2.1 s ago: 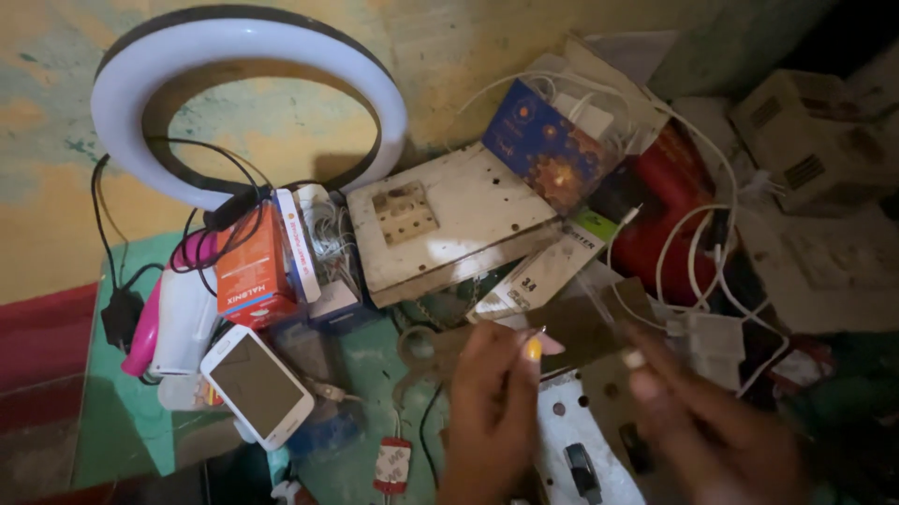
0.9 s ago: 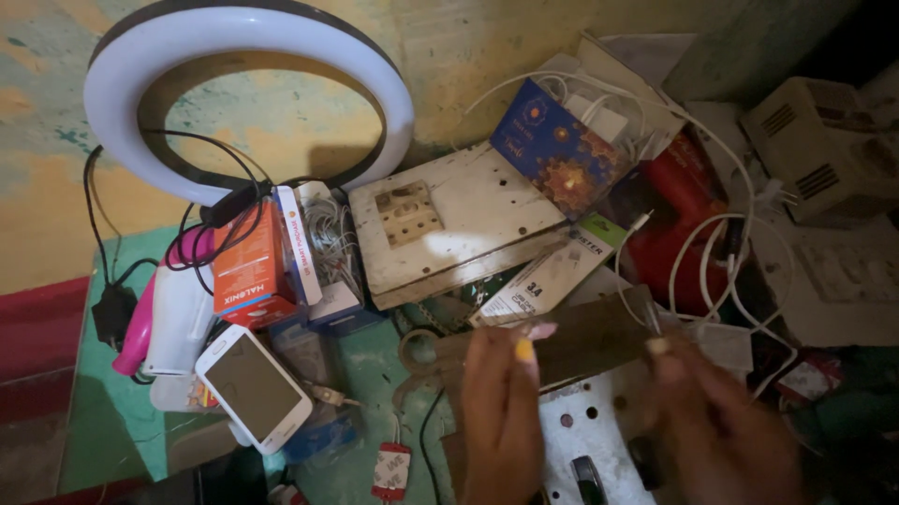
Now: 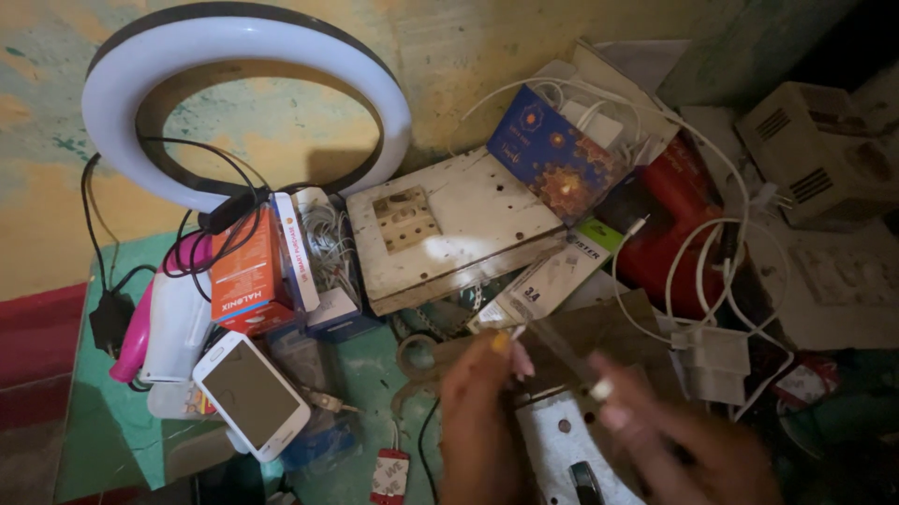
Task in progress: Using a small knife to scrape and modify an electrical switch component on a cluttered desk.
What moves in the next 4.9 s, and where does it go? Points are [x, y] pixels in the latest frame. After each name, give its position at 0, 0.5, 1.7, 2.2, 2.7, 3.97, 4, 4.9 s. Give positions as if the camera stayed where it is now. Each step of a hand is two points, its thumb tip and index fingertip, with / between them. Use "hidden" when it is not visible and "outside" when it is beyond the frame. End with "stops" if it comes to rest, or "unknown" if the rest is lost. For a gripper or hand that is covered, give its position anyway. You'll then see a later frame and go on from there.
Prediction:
small knife with orange handle: [579, 368] [643, 317] [493, 419] [522, 433] [498, 257] [523, 279] [522, 272] [594, 371]
small metal switch component: [511, 331] [564, 371] [499, 342] [522, 357] [546, 348] [565, 363] [565, 356] [542, 342]
left hand: [501, 353]/[523, 361] [545, 404]/[552, 372] [496, 339]/[510, 330] [521, 361]/[531, 352] [509, 359]/[533, 344] [528, 387]/[549, 351] [530, 386]/[550, 351] [539, 357]/[542, 339]
right hand: [633, 417]/[621, 375] [619, 369]/[632, 352] [534, 376]/[501, 357] [544, 366]/[530, 358] [559, 309]/[550, 298] [591, 326]/[600, 336] [588, 328]/[605, 334] [623, 407]/[618, 371]

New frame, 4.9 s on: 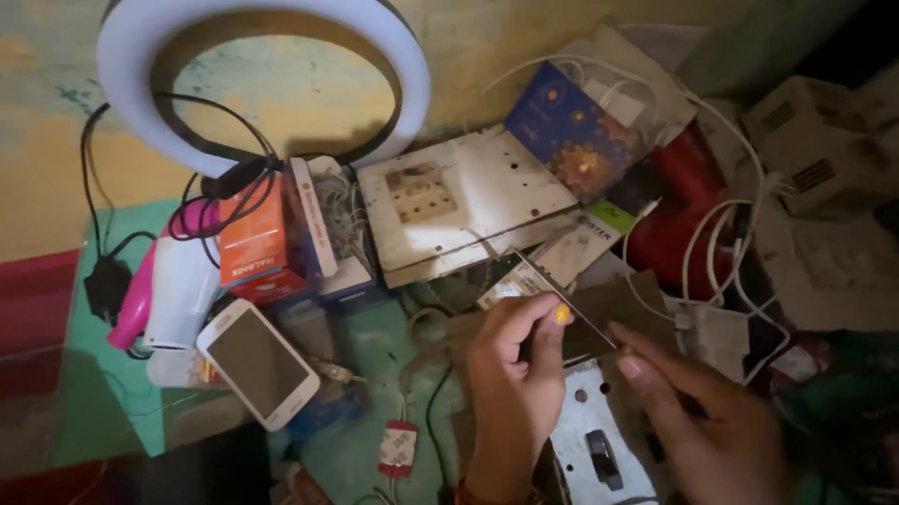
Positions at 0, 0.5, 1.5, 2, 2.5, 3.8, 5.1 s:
small knife with orange handle: [601, 337] [593, 331] [572, 321] [567, 318] [571, 314] stops
small metal switch component: [560, 303] [561, 312] [546, 312] [560, 312] [560, 324] [544, 300] [543, 304]
left hand: [556, 318]/[560, 300] [540, 337]/[553, 309] [537, 330]/[542, 314] [537, 337]/[542, 322] [544, 333]/[550, 328] [546, 322]/[550, 311] [554, 329]/[559, 324]
right hand: [630, 370]/[624, 338] [621, 366]/[614, 335] [601, 352]/[602, 328] [590, 352]/[598, 322] [590, 349]/[600, 315] [600, 351]/[601, 324] [599, 340]/[603, 320]

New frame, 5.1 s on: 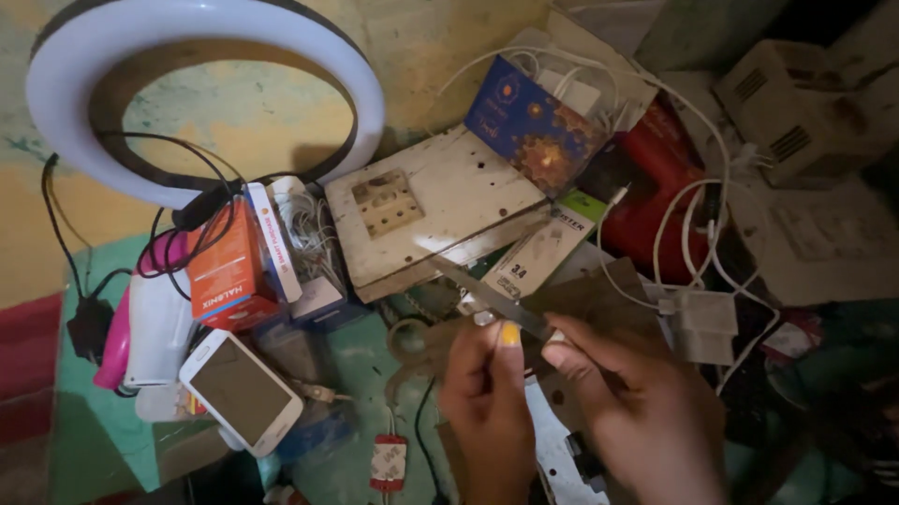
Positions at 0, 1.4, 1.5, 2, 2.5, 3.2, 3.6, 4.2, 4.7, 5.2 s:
small knife with orange handle: [531, 323] [549, 298] [582, 282] [589, 358] [569, 336] [534, 296] [583, 276] [584, 307] [604, 363] [597, 373]
small metal switch component: [494, 317] [500, 319] [498, 318] [496, 319] [499, 318] [508, 324] [507, 319] [499, 316] [501, 327] [519, 330]
left hand: [507, 342]/[513, 336] [511, 345]/[520, 331] [510, 340]/[518, 325] [511, 344]/[516, 325] [508, 344]/[511, 333] [520, 344]/[525, 329] [520, 341]/[524, 327] [513, 345]/[518, 332] [514, 348]/[526, 331] [516, 347]/[532, 335]
right hand: [554, 349]/[561, 326] [565, 318]/[574, 295] [601, 318]/[596, 307] [625, 406]/[628, 354] [651, 377]/[654, 346] [543, 323]/[548, 298] [575, 301]/[584, 282] [624, 331]/[618, 294] [650, 397]/[633, 356] [644, 411]/[612, 368]

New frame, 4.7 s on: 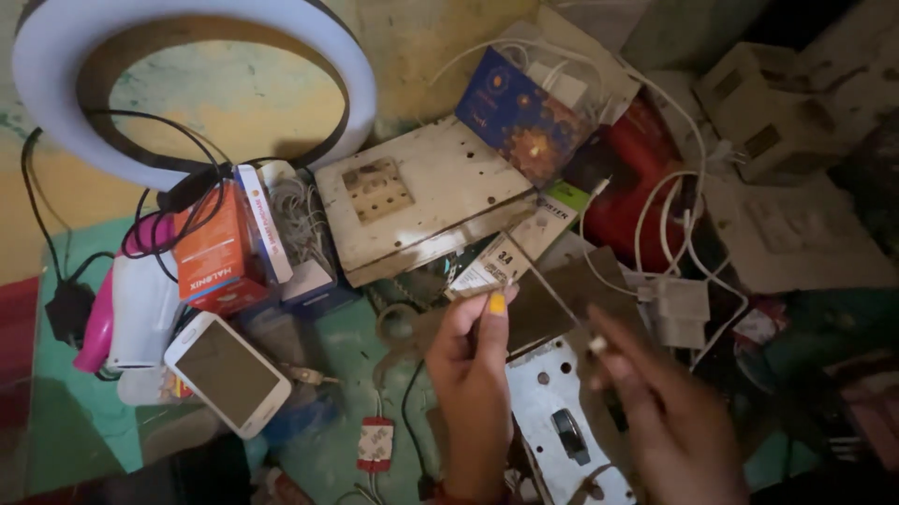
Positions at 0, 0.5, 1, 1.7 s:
small knife with orange handle: [577, 324] [570, 331] [562, 326] [555, 317]
small metal switch component: [482, 289] [499, 291] [503, 294] [492, 286]
left hand: [494, 308]/[505, 293] [495, 307]/[511, 296] [499, 311]/[517, 306] [499, 308]/[507, 296]
right hand: [619, 353]/[605, 318] [611, 363]/[584, 326] [596, 353]/[576, 332] [601, 342]/[574, 327]

